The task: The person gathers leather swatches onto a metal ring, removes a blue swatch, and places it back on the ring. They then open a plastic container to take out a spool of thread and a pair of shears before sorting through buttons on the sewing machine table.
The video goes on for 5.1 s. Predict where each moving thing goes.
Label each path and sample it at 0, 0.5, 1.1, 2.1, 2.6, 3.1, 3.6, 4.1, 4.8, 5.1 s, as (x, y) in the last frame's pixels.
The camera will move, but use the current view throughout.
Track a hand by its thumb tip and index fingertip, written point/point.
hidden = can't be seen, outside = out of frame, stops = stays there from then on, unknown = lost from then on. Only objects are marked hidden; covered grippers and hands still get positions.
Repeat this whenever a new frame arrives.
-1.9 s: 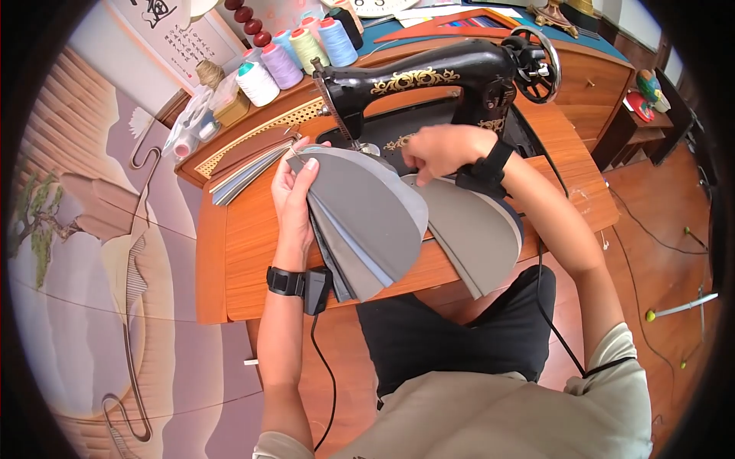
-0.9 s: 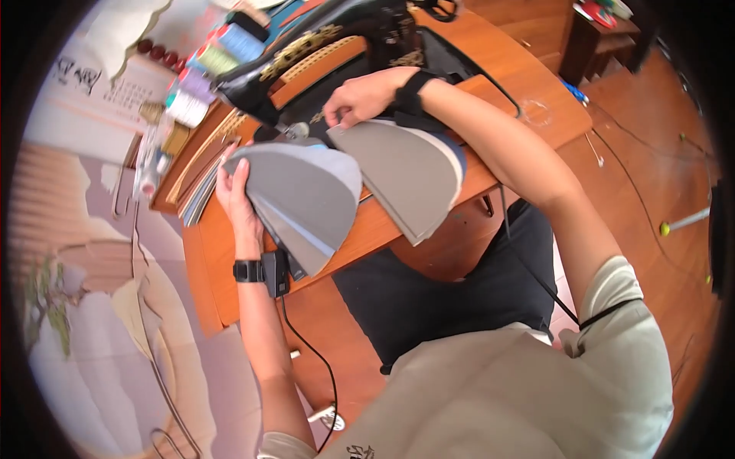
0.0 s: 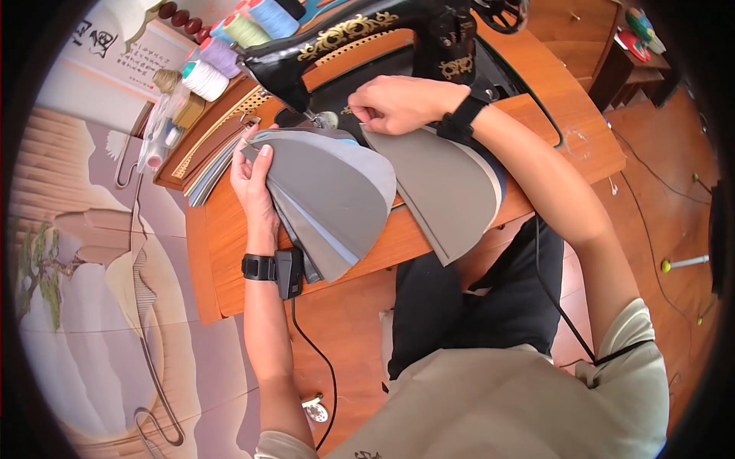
bundle of leather swatches on a metal ring: (326, 200) (327, 199) (318, 217) (322, 215) (320, 215) (324, 207) stops
grey leather swatch: (443, 188) (430, 182) (310, 178) (327, 176) (329, 177) (344, 183) stops
blue leather swatch: (500, 177) (500, 177) (500, 177) (500, 177) (500, 177) (500, 177) (500, 177) (500, 177) (436, 167) (417, 145)
left hand: (267, 144)/(255, 126) (271, 145)/(256, 124) (278, 150)/(253, 126) (282, 149)/(254, 126) (278, 147)/(255, 125) stops
right hand: (372, 123)/(379, 117) (361, 110)/(369, 100) (243, 126)/(255, 114) (258, 129)/(259, 119) (277, 135)/(273, 121) (290, 148)/(288, 126) (295, 151)/(301, 127) (326, 121)/(319, 106) (364, 112)/(355, 110) (346, 85)/(338, 88)

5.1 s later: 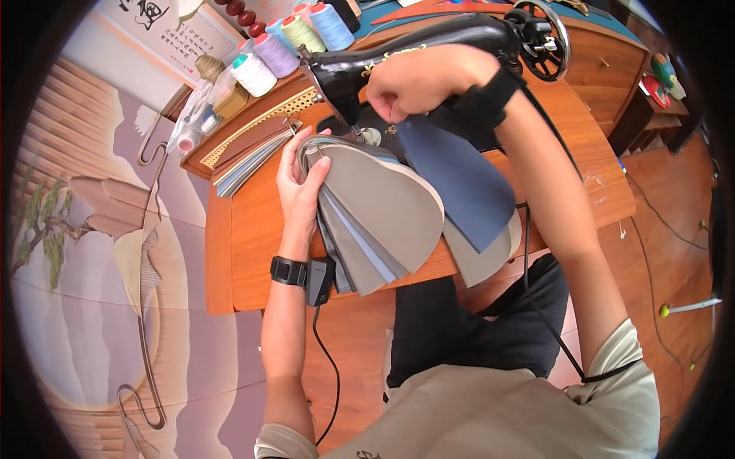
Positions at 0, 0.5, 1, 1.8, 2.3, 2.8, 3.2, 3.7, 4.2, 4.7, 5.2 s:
bundle of leather swatches on a metal ring: (367, 220) (365, 221) (368, 222) (368, 224) (368, 224) (367, 223) (367, 221) (354, 213) (355, 213) stops
grey leather swatch: (390, 207) (403, 218) hidden hidden hidden hidden hidden hidden hidden hidden hidden
blue leather swatch: (462, 179) (390, 123) (388, 186) (376, 192) (374, 192) (378, 191) (378, 188) (360, 181) (361, 202) (361, 205) (366, 206)
grey leather swatch: (475, 259) (475, 259) (475, 259) (475, 259) (475, 259) (475, 259) (475, 259) (475, 259) (475, 259) (475, 259) (467, 208)
left hand: (328, 158)/(311, 128) (333, 160)/(313, 126) (334, 160)/(309, 129) (332, 164)/(309, 130) (332, 164)/(309, 129) (333, 163)/(309, 128) (327, 157)/(309, 126) (296, 149)/(295, 128) (304, 152)/(299, 127) (314, 153)/(301, 127) (315, 152)/(302, 128)
right hand: (406, 111)/(397, 112) (410, 11)/(389, 4) (337, 124)/(322, 129) (322, 136)/(315, 135) (315, 136)/(310, 133) (328, 138)/(330, 132) (343, 143)/(362, 137) (351, 148)/(365, 143) (365, 168)/(383, 161) (412, 151)/(404, 133) (410, 139)/(406, 137)

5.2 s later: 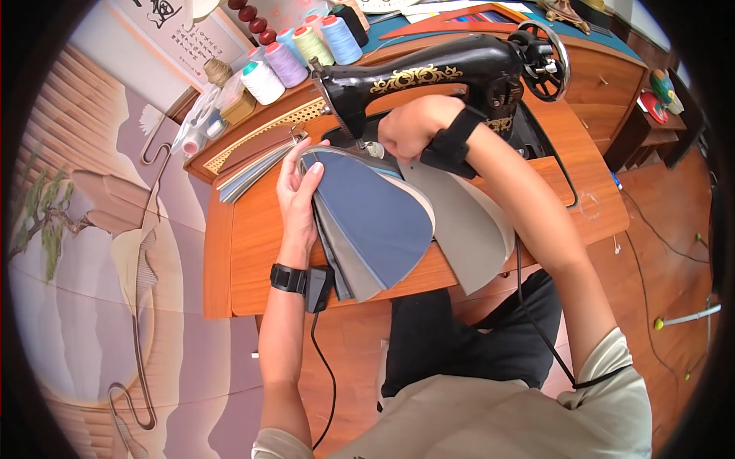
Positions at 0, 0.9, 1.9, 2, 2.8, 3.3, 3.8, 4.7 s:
blue leather swatch: (376, 218) (363, 253) (366, 258) (366, 258) (367, 257) (367, 257) (367, 259) (360, 255)
grey leather swatch: (466, 223) (356, 232) (354, 223) (355, 222) (358, 222) (354, 224) (350, 224) (340, 213)
left hand: (321, 164)/(309, 139) (331, 173)/(313, 140) (333, 176)/(312, 140) unknown
right hand: (412, 155)/(408, 152) (322, 145)/(332, 140) (322, 149)/(332, 148) (323, 150)/(333, 148) (326, 148)/(330, 145) (320, 149)/(326, 145) (324, 166)/(321, 147) (321, 161)/(329, 139)

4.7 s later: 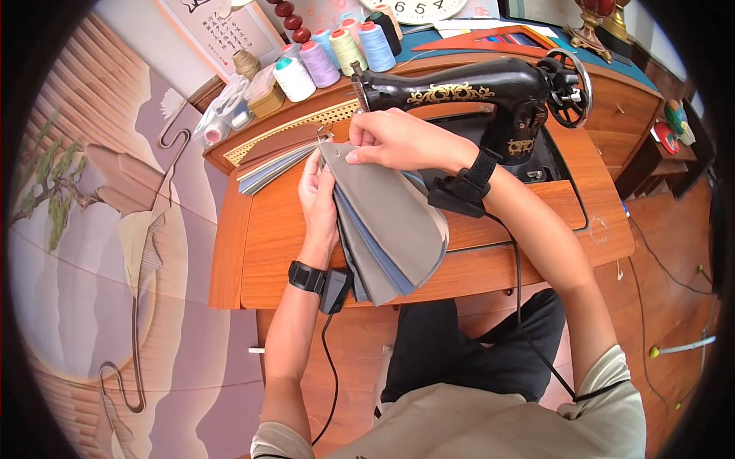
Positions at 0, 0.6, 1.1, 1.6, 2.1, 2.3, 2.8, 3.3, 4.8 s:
bundle of leather swatches on a metal ring: (379, 232) (381, 233) (383, 232) (388, 231) (381, 232) (381, 233) (378, 233) (379, 233) (391, 240)
blue leather swatch: (381, 259) (384, 265) (383, 266) (385, 266) (379, 269) (378, 272) (377, 277) (376, 274) (380, 280)
grey leather swatch: (390, 213) (392, 217) (394, 223) (399, 224) (390, 224) (390, 228) (387, 230) (387, 228) (397, 238)
left hand: (332, 162)/(329, 142) (336, 164)/(332, 141) (338, 166)/(332, 141) (346, 170)/(335, 140) (332, 169)/(318, 138) (330, 172)/(314, 135) (332, 175)/(316, 131) (334, 173)/(315, 133) (361, 184)/(343, 142)
right hand: (354, 163)/(362, 143) (350, 170)/(358, 151) (347, 167)/(356, 159) (353, 171)/(364, 160) (335, 161)/(354, 148) (335, 181)/(355, 148) (329, 184)/(324, 135) (340, 162)/(316, 151) (354, 156)/(351, 143)

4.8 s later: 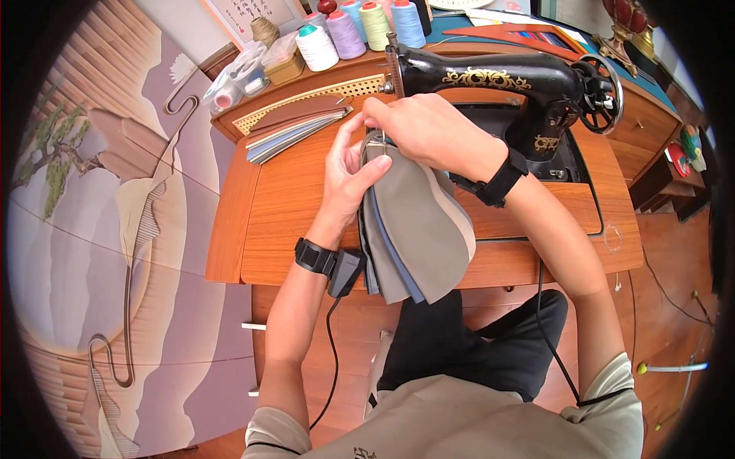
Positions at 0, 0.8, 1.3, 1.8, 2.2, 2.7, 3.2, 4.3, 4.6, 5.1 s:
bundle of leather swatches on a metal ring: (413, 223) (402, 216) (393, 204) (414, 214) (408, 228) (264, 173) (214, 170) (272, 225) (293, 231) (293, 206)
blue leather swatch: (397, 264) (392, 263) (376, 253) (395, 255) (387, 274) (274, 204) (229, 173) (284, 215) (310, 208) (319, 181)
grey leather swatch: (420, 220) (409, 211) (398, 202) (419, 210) (413, 224) (266, 156) (206, 158) (259, 216) (290, 223) (295, 201)
left hand: (389, 159)/(369, 114) (363, 143)/(343, 105) (343, 136)/(323, 109) (377, 139)/(348, 135) (360, 149)/(356, 148) (192, 138)/(205, 131) (148, 179)/(160, 168) (212, 257)/(221, 248) (260, 282)/(279, 275) (270, 204)/(272, 205)
right hand: (383, 129)/(381, 115) (369, 127)/(361, 114) (408, 207)/(390, 176) (419, 194)/(401, 171) (424, 181)/(393, 176) (418, 168)/(401, 199) (408, 188)/(401, 203) (407, 207)/(403, 212) stops

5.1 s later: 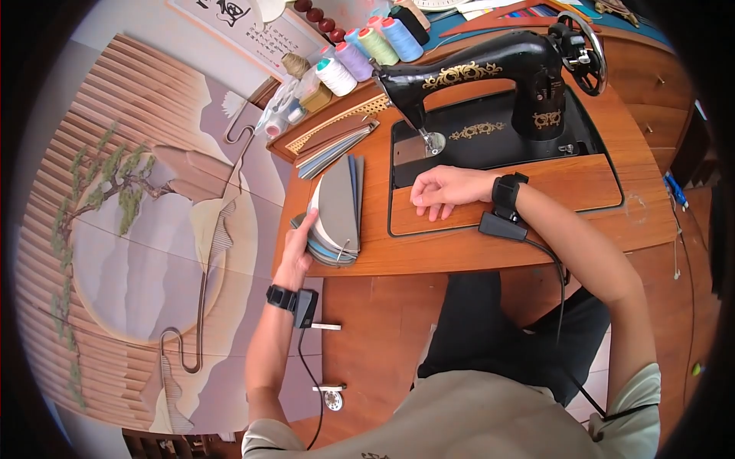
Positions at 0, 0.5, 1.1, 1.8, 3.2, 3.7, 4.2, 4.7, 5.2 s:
bundle of leather swatches on a metal ring: (335, 211) (378, 201) (352, 200) (373, 209) (328, 131) stops
blue leather swatch: (355, 188) (410, 167) (372, 189) (410, 193) hidden hidden hidden hidden hidden
grey leather swatch: (336, 207) (385, 197) (348, 197) (373, 207) (323, 122) stops
left hand: (314, 210)/(319, 211) (357, 200)/(358, 194) (336, 201)/(343, 195) (350, 208)/(353, 195) (308, 132)/(313, 135) (317, 134)/(324, 140) (353, 130)/(364, 133) (358, 129)/(363, 128) (351, 128)/(359, 126)
right hand: (415, 201)/(417, 205) (408, 192)/(401, 183) (399, 200)/(386, 183) (402, 186)/(390, 191) (408, 161)/(406, 183) (408, 166)/(408, 188) (414, 164)/(408, 189) (419, 160)/(412, 176) (419, 160)/(414, 171)

